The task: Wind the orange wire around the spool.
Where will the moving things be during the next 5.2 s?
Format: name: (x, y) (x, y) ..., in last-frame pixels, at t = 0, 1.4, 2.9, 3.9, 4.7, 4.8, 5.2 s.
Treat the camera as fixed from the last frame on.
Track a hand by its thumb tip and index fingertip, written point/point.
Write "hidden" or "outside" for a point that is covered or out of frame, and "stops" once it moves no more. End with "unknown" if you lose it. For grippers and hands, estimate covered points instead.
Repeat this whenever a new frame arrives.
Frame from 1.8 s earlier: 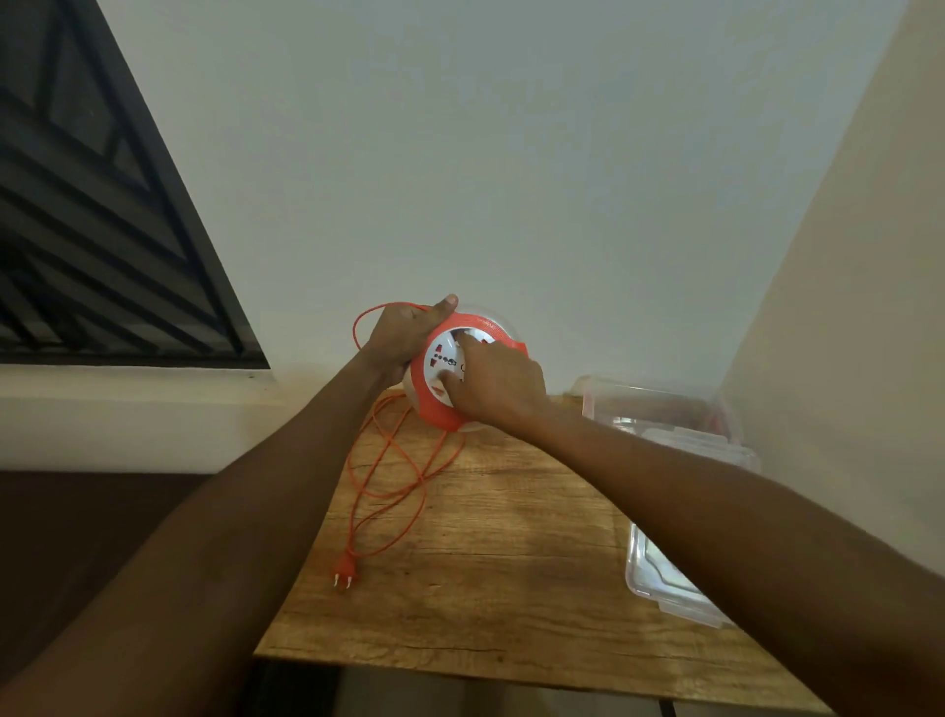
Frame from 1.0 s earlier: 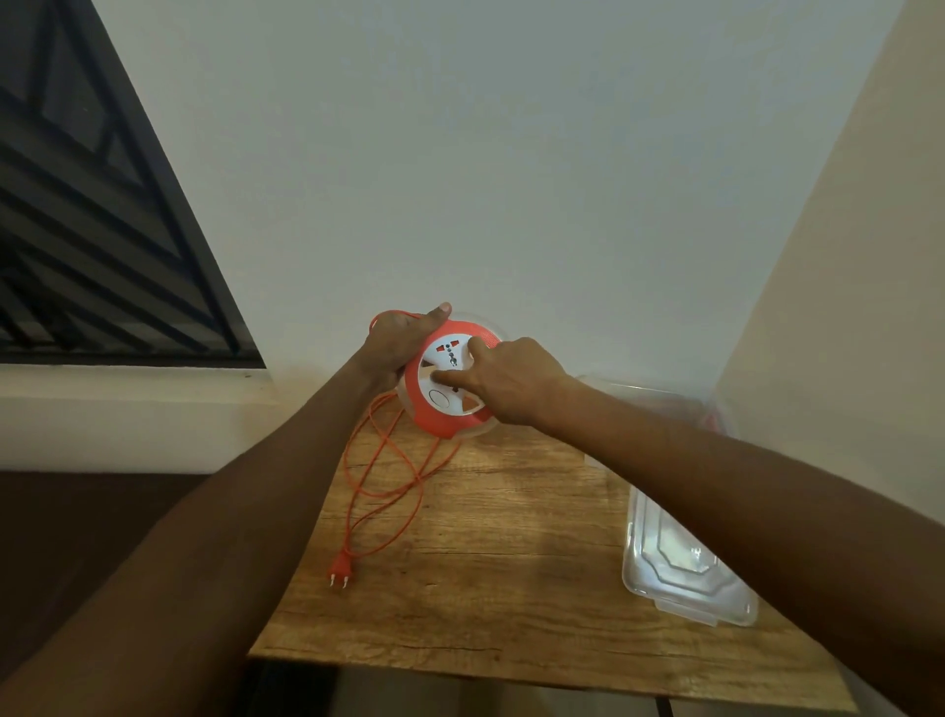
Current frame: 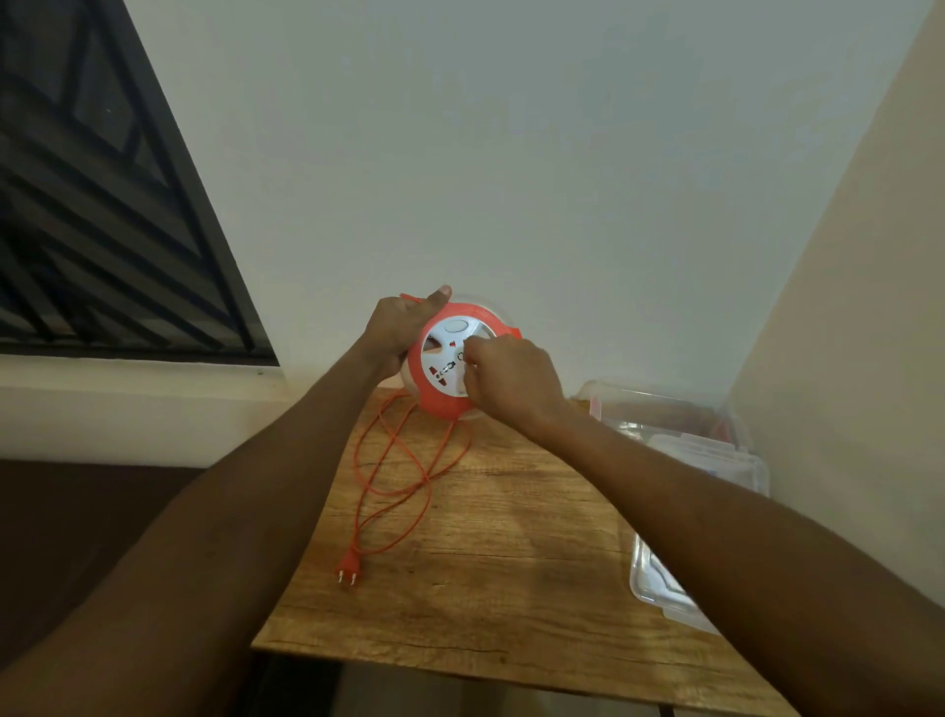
orange and white extension cord spool: (459, 358) (474, 350) (470, 372) (476, 358) (478, 373) stops
left hand: (447, 291)/(447, 319) (455, 283)/(460, 309) (463, 303)/(462, 328) (455, 292)/(459, 319) (464, 306)/(466, 336) stops
right hand: (472, 367)/(471, 349) (457, 351)/(474, 325) (504, 396)/(456, 387) (505, 379)/(474, 362) (519, 391)/(456, 386) (510, 394)/(459, 379) (501, 391)/(456, 370)

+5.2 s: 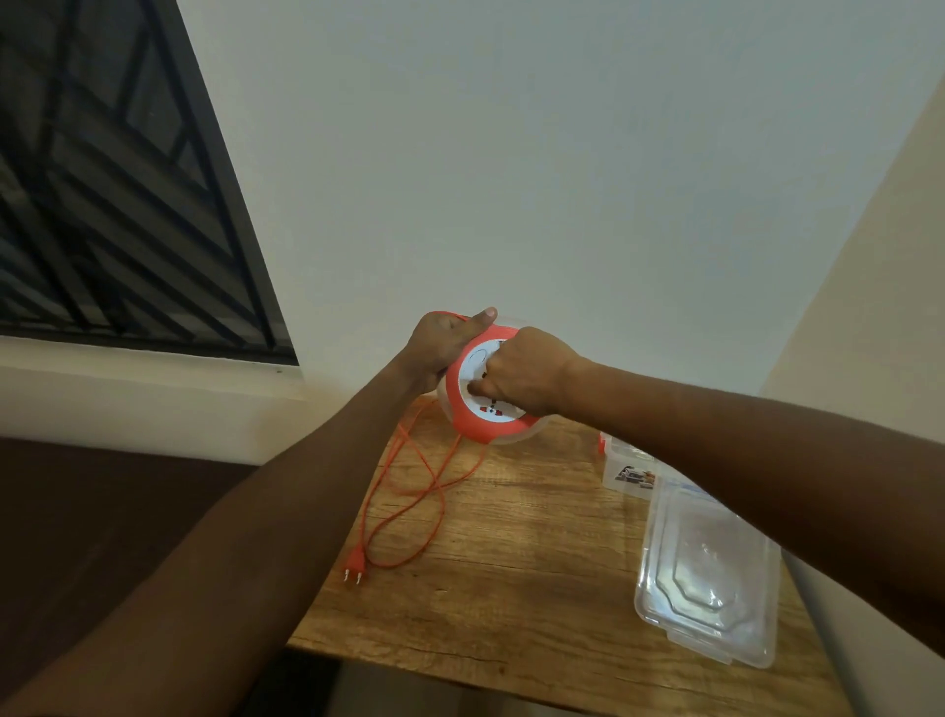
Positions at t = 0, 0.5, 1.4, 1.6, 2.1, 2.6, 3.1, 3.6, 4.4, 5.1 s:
orange and white extension cord spool: (496, 381) (496, 387) (499, 391) (496, 385) (509, 365) (501, 370) (508, 374) (506, 366) (506, 362) (499, 346)
left hand: (490, 313)/(487, 344) (488, 318)/(475, 358) (497, 321)/(491, 351) (491, 317)/(489, 345) (490, 300)/(490, 326) (492, 305)/(481, 340) (504, 306)/(498, 334) (499, 297)/(496, 327) (495, 296)/(488, 326) (485, 278)/(482, 305)
right hand: (516, 400)/(472, 377) (477, 390)/(503, 360) (539, 405)/(493, 397) (543, 400)/(498, 397) (501, 400)/(479, 363) (503, 405)/(483, 345) (537, 405)/(489, 388) (514, 386)/(481, 338) (485, 368)/(508, 348) (538, 386)/(501, 360)

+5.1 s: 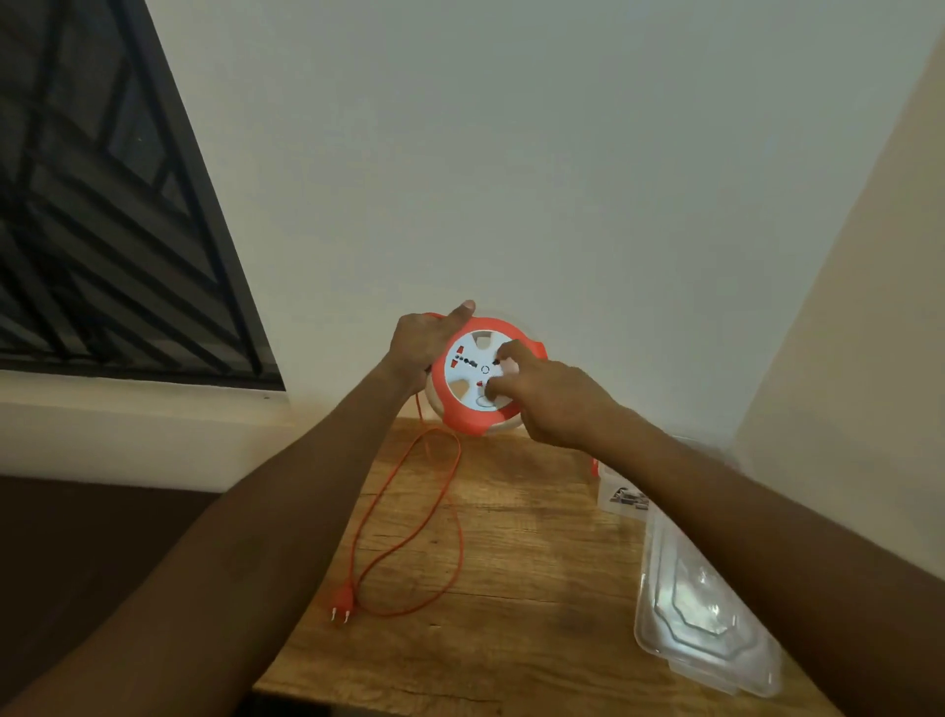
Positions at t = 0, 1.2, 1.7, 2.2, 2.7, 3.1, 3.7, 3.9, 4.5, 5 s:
orange and white extension cord spool: (484, 373) (491, 382) (512, 360) (494, 377) (491, 386) (481, 368) (467, 381) (460, 389) (471, 394) (481, 366)
left hand: (469, 304)/(467, 331) (471, 318)/(472, 339) (483, 308)/(484, 344) (482, 317)/(483, 342) (481, 325)/(485, 342) (465, 303)/(466, 323) (449, 320)/(452, 339) (455, 324)/(454, 347) (468, 325)/(469, 346) (461, 304)/(462, 329)
right hand: (525, 412)/(487, 387) (494, 409)/(467, 355) (495, 345)/(511, 344) (524, 403)/(491, 379) (516, 411)/(464, 380) (457, 377)/(470, 329) (458, 400)/(461, 370) (491, 413)/(464, 385) (469, 404)/(464, 391) (474, 374)/(477, 354)

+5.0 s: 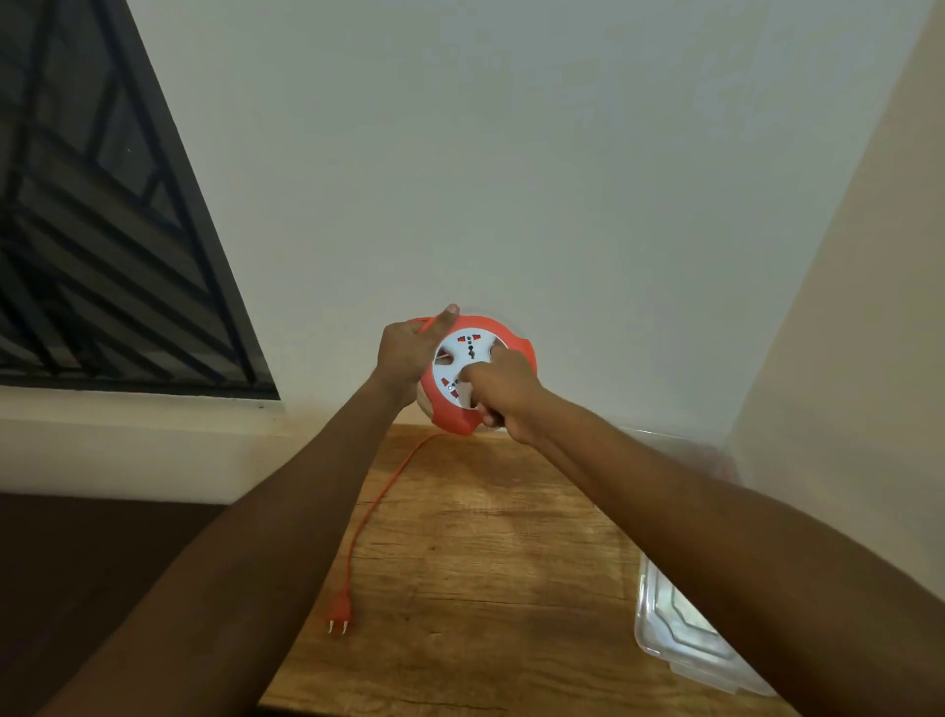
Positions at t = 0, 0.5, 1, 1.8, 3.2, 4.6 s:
orange and white extension cord spool: (475, 371) (461, 387) (467, 394) (479, 364) (479, 387) (480, 396)
left hand: (454, 311)/(456, 335) (455, 321)/(454, 340) (467, 328)/(465, 346) (450, 305)/(454, 324) (471, 323)/(473, 337) (481, 327)/(482, 345)
right hand: (468, 379)/(471, 360) (501, 417)/(456, 401) (490, 424)/(451, 405) (475, 362)/(470, 357) (497, 417)/(454, 372) (494, 411)/(460, 400)

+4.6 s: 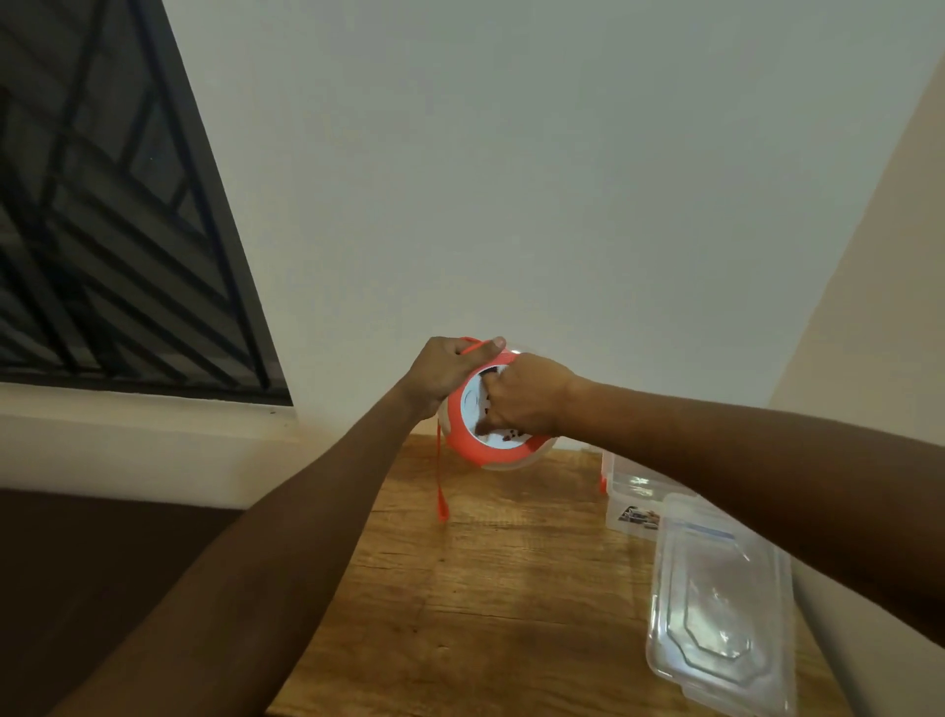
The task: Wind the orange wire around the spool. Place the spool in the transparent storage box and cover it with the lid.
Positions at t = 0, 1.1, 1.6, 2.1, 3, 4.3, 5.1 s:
orange and white extension cord spool: (495, 407) (478, 374) (488, 390) (483, 376) (441, 430) (418, 492) (417, 488)
transparent storage box: (650, 492) (650, 492) (650, 492) (650, 492) (650, 492) (650, 492) (675, 476)
left hand: (497, 339)/(498, 356) (455, 311)/(455, 326) (477, 327)/(479, 342) (464, 311)/(470, 324) (422, 405)/(420, 415) (401, 487)/(402, 481) (628, 485)/(609, 482)
right hand: (509, 423)/(474, 410) (522, 401)/(489, 395) (502, 415)/(491, 383) (486, 420)/(454, 361) (460, 438)/(483, 419) (457, 536)/(468, 508) (643, 546)/(660, 548)

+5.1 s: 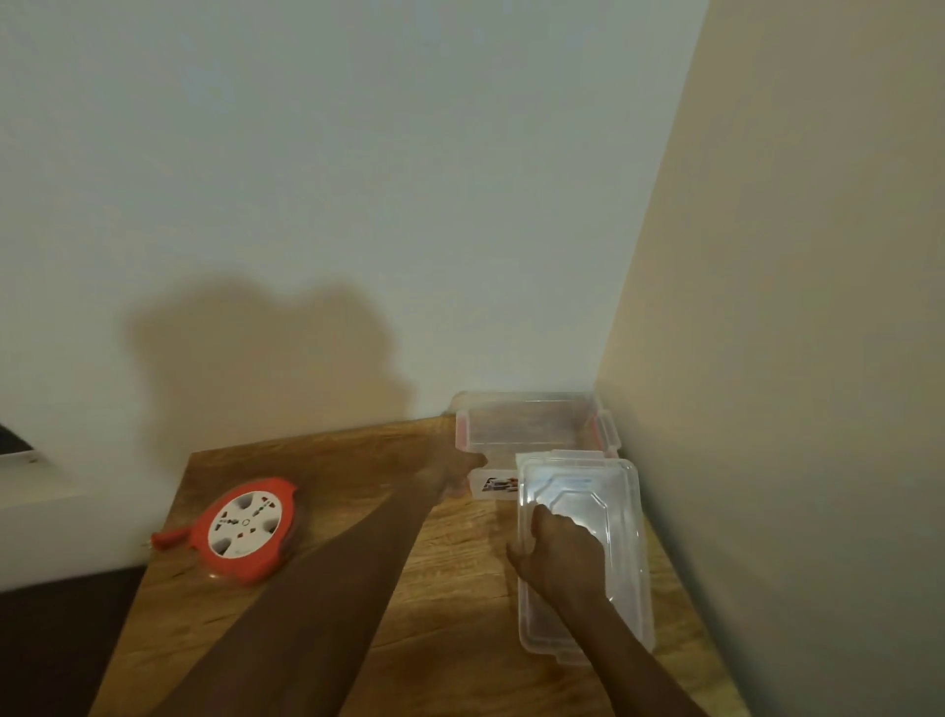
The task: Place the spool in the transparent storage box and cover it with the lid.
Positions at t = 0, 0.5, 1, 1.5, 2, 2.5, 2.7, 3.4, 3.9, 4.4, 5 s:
orange and white extension cord spool: (244, 528) (244, 528) (244, 528) (244, 528) (244, 528) (254, 530) (244, 530) (205, 529) (350, 406) (405, 469) (396, 486)
transparent storage box: (532, 439) (478, 436) (369, 492) (388, 492) (393, 485) stops
transparent box lid: (582, 551) (517, 538) (372, 649) (405, 646) (406, 640) (412, 631) stops
left hand: (487, 459)/(470, 455) (405, 461)/(402, 459) (299, 524)/(295, 518) (327, 526)/(320, 515) (309, 502)/(311, 532) (184, 539)/(182, 543) (193, 523)/(182, 517) (164, 534)/(171, 545) (299, 419)/(299, 400) (369, 476)/(379, 456) (365, 484)/(373, 476)
right hand: (505, 531)/(524, 524) (466, 614)/(459, 595) outside/(361, 713) outside/(392, 712) outside/(404, 702) (281, 642)/(276, 598) (224, 586)/(253, 518) (216, 541)/(245, 493) (378, 416)/(403, 376) (422, 462)/(440, 443) (422, 475)/(438, 457)

